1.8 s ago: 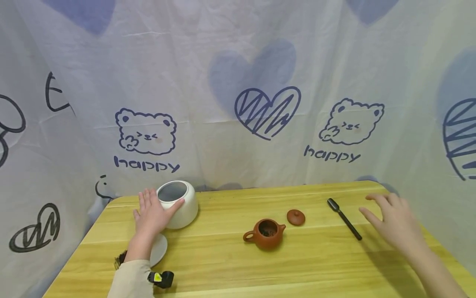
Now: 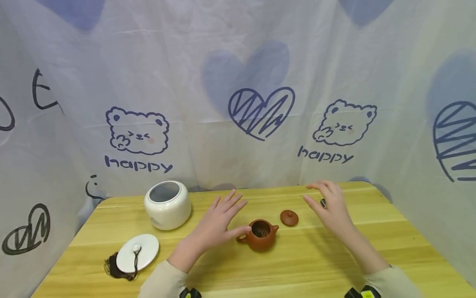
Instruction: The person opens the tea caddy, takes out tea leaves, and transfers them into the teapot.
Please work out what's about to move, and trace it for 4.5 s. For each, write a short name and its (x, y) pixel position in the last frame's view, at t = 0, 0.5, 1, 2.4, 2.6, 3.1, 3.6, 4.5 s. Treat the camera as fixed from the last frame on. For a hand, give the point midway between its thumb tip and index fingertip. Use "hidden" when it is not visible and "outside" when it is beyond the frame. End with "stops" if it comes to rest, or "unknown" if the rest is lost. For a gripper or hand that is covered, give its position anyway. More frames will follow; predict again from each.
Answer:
small brown clay teapot lid: (289, 218) (289, 218) (289, 218) (290, 220) (291, 217) (293, 208) (289, 207) (266, 222)
left hand: (247, 210) (255, 216) (256, 224) unknown
right hand: (300, 190) (290, 194) (286, 205) (286, 213) (287, 211) (289, 204) (285, 204) (263, 217)

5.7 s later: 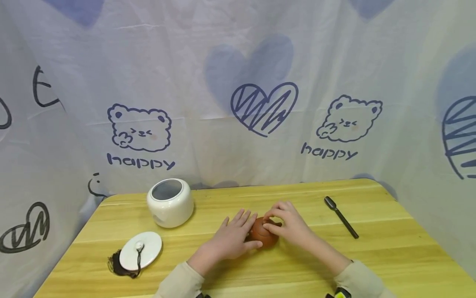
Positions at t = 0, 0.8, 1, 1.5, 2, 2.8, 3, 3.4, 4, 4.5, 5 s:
right hand: (261, 219) (264, 215) (266, 211) (265, 206) (239, 207) (202, 197) (196, 194) (186, 190) (181, 190) stops

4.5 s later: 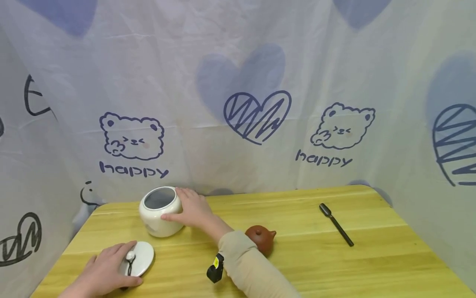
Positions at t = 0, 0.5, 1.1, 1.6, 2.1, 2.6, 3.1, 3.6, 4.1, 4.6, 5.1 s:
white tea caddy lid with dark tassel: (134, 260) (132, 262) (132, 255) (125, 245) (117, 228) (126, 210) (135, 198) (145, 191) (155, 190) (160, 192) (161, 194)
left hand: (144, 253) (143, 253) (144, 249) (135, 240) (129, 224) (136, 206) (143, 195) (152, 189) (160, 189) (165, 191) (166, 192)

